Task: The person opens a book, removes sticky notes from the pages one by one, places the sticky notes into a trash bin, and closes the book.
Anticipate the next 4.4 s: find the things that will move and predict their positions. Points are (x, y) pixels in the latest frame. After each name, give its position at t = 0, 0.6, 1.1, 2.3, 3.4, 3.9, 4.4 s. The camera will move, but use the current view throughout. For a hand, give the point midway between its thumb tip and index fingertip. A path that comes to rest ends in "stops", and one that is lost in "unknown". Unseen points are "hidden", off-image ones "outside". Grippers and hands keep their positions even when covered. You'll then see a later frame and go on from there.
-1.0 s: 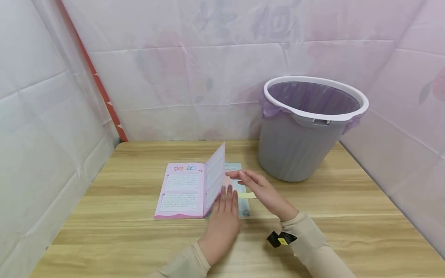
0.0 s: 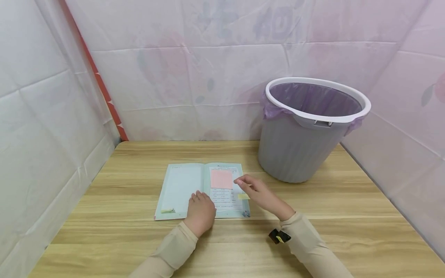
pink square sticky note: (222, 179) (222, 179) (216, 176) (221, 171) (229, 160) (260, 108) (303, 98)
right hand: (243, 185) (233, 190) (224, 186) (238, 175) (247, 164) (286, 114) (332, 102)

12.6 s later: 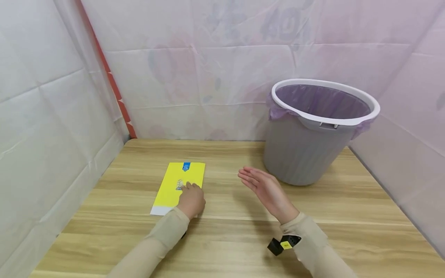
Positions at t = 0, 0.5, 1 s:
yellow-covered book: (179, 188) (178, 187) (206, 159)
left hand: (204, 196) (206, 196) (203, 162)

